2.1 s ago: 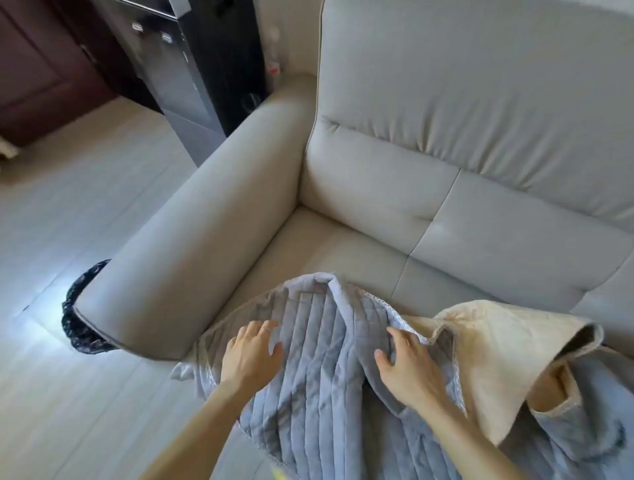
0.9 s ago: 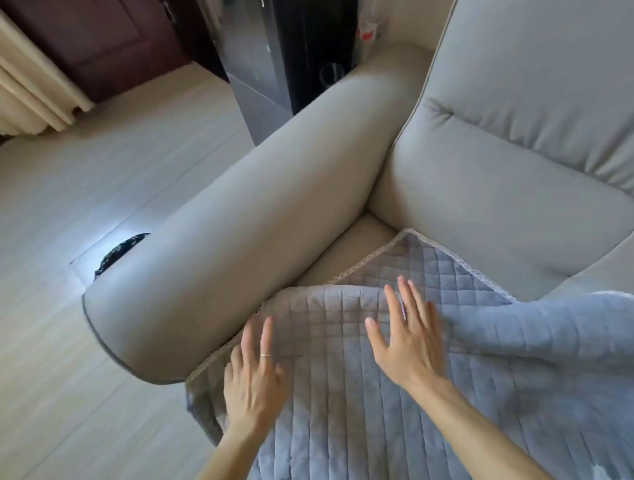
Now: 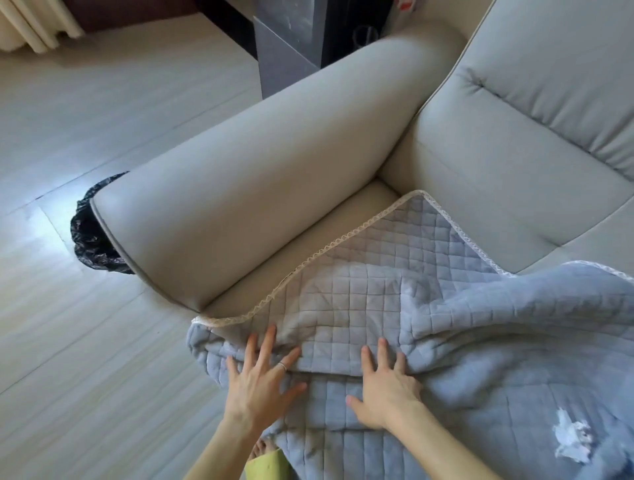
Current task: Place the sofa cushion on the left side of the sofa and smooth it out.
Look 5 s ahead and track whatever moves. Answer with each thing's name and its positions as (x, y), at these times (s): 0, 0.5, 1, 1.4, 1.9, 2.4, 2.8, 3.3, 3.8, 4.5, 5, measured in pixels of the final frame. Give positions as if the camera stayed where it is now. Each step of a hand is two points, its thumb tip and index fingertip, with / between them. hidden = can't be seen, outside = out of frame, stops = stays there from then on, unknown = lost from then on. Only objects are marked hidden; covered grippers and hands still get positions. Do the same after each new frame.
grey-blue quilted sofa cover: (426, 346) (451, 396) (417, 302) (398, 300) (394, 294) (387, 290) (382, 281) (374, 274) (373, 273) (378, 284) (385, 309)
left hand: (305, 388)/(293, 361) (306, 353)/(302, 329) (379, 257)/(377, 227) (342, 241)/(344, 226) (325, 261)/(326, 257) (351, 264)/(350, 237) (355, 240)/(353, 213) (365, 230)/(361, 202) (353, 228)/(346, 203) (348, 240)/(344, 220) (236, 302)/(224, 296)
right hand: (348, 394)/(366, 343) (377, 342)/(376, 328) (391, 237)/(408, 223) (391, 230)/(392, 225) (377, 224)/(391, 212) (378, 220)/(392, 207) (364, 204)/(376, 184) (367, 195)/(378, 182) (358, 196)/(364, 185) (356, 221)/(373, 205) (296, 263)/(315, 239)

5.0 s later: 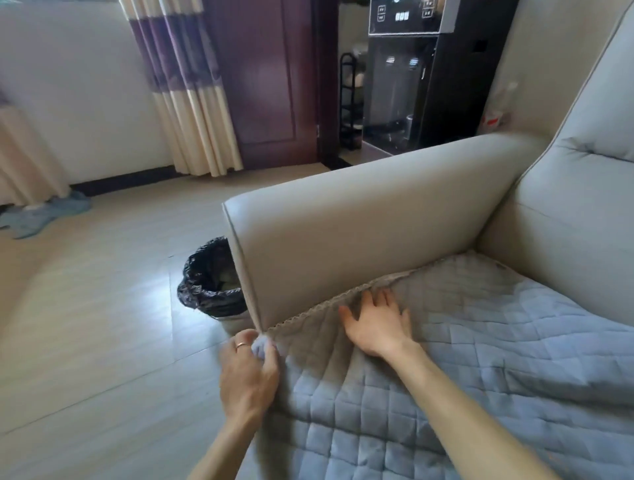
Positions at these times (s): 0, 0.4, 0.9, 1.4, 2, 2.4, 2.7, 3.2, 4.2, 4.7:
grey-blue quilted sofa cover: (456, 376) (387, 394) (392, 415) (379, 400) (397, 415) (387, 385) (396, 384) (417, 397) (366, 420) (413, 431)
left hand: (269, 341)/(257, 334) (209, 361)/(194, 389) (198, 377)/(191, 396) (234, 374)/(217, 358) (304, 384)/(289, 343) (306, 356)/(292, 320) (314, 347)/(300, 308) (317, 356)/(308, 326) (192, 396)/(191, 413) (274, 375)/(275, 346)
right hand: (342, 301)/(364, 287) (282, 337)/(315, 304) (274, 352)/(296, 326) (280, 332)/(309, 309) (338, 321)/(344, 309) (329, 300)/(339, 293) (364, 280)/(372, 276) (332, 334)/(341, 312) (207, 416)/(215, 378) (288, 375)/(288, 348)

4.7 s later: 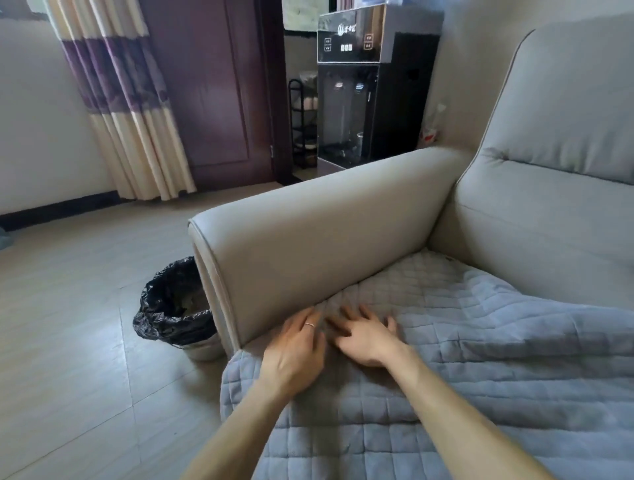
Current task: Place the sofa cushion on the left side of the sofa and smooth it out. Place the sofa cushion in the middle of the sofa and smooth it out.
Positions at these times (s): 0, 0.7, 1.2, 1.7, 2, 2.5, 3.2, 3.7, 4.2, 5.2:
grey-blue quilted sofa cover: (446, 376) (478, 327) (473, 347) (490, 372) (525, 384) (563, 386) (551, 361) (546, 366) (591, 390) outside
left hand: (322, 329)/(320, 307) (426, 282)/(426, 257) (414, 284)/(411, 265) (423, 277)/(423, 269) (433, 279)/(443, 272) (460, 264)/(461, 256) (484, 274)/(492, 266) (470, 270)/(470, 272) (507, 272)/(505, 267) outside
right hand: (332, 332)/(327, 312) (422, 255)/(424, 249) (438, 266)/(439, 259) (437, 284)/(441, 277) (460, 289)/(467, 275) (509, 276)/(517, 276) (489, 274)/(509, 275) (477, 279)/(491, 280) (627, 384)/outside outside

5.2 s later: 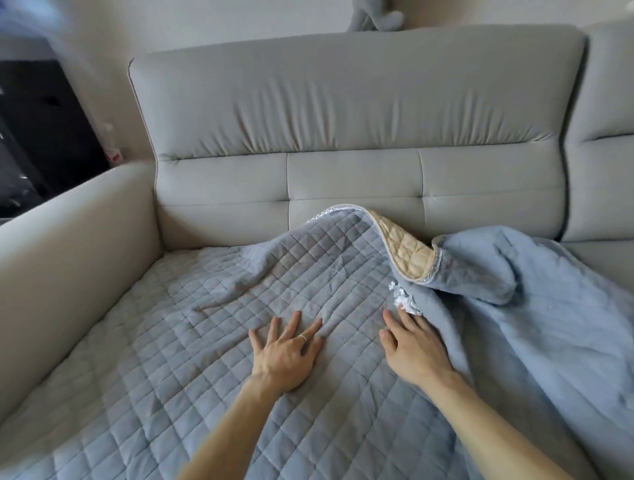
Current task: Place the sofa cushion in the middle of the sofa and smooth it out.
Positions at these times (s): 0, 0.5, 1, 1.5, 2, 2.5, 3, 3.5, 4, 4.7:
grey-blue quilted sofa cover: (347, 346) (372, 386) (405, 376) (405, 329) (391, 328) (330, 286) (305, 287) (303, 297) (292, 298) (356, 289)
left hand: (323, 332)/(319, 313) (325, 375)/(316, 352) (389, 329)/(379, 296) (422, 316)/(412, 285) (340, 285)/(343, 281) (293, 248)/(292, 252) (288, 248)/(281, 241) (278, 263)/(265, 256) (255, 263)/(251, 266) (358, 249)/(349, 244)
right hand: (384, 325)/(387, 305) (381, 380)/(386, 342) (463, 343)/(474, 290) (505, 278)/(502, 258) (409, 273)/(415, 244) (313, 252)/(311, 254) (306, 246)/(309, 244) (311, 259)/(312, 257) (294, 262)/(298, 265) (379, 246)/(380, 245)

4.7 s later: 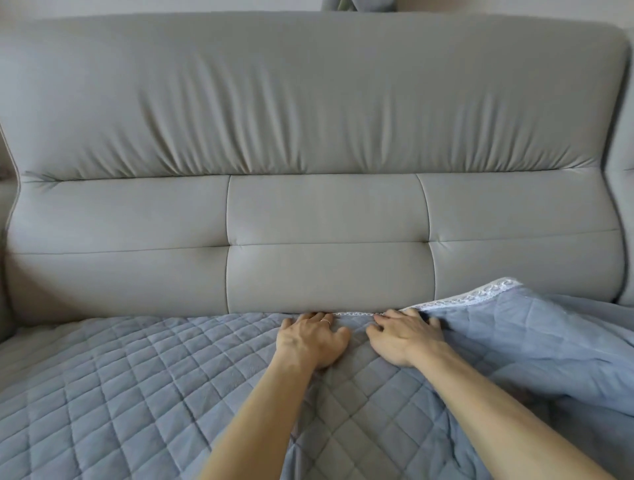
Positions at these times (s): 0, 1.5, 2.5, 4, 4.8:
grey-blue quilted sofa cover: (337, 396) (424, 417) outside outside outside
left hand: (341, 329)/(330, 315) (293, 346)/(290, 341) outside outside outside
right hand: (374, 325)/(374, 320) (372, 310)/(362, 290) outside outside outside

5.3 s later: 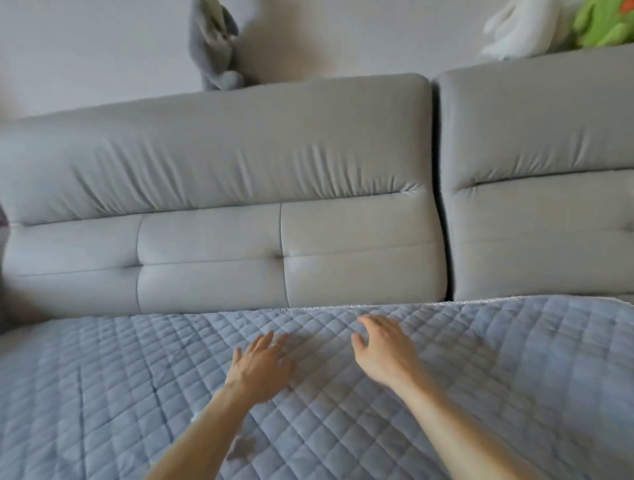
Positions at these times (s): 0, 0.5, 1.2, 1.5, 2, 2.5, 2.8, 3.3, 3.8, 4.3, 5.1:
grey-blue quilted sofa cover: (317, 391) (250, 336) (257, 342) (255, 351) (237, 340) (280, 336) (320, 323) (332, 341) (330, 337) (379, 327) (396, 332)
left hand: (292, 354)/(286, 326) (242, 300)/(241, 288) (244, 297)/(243, 290) (251, 302)/(249, 304) (232, 299)/(225, 291) (274, 302)/(274, 292) (320, 289)/(321, 277) (329, 292)/(331, 294) (320, 292)/(314, 286) (371, 299)/(370, 296) (398, 286)/(390, 274)
right hand: (356, 329)/(358, 314) (290, 287)/(296, 284) (280, 291)/(289, 286) (282, 297)/(292, 299) (249, 296)/(254, 290) (301, 300)/(307, 289) (331, 284)/(330, 273) (340, 293)/(337, 286) (348, 288)/(352, 280) (400, 286)/(404, 276) (410, 283)/(413, 273)

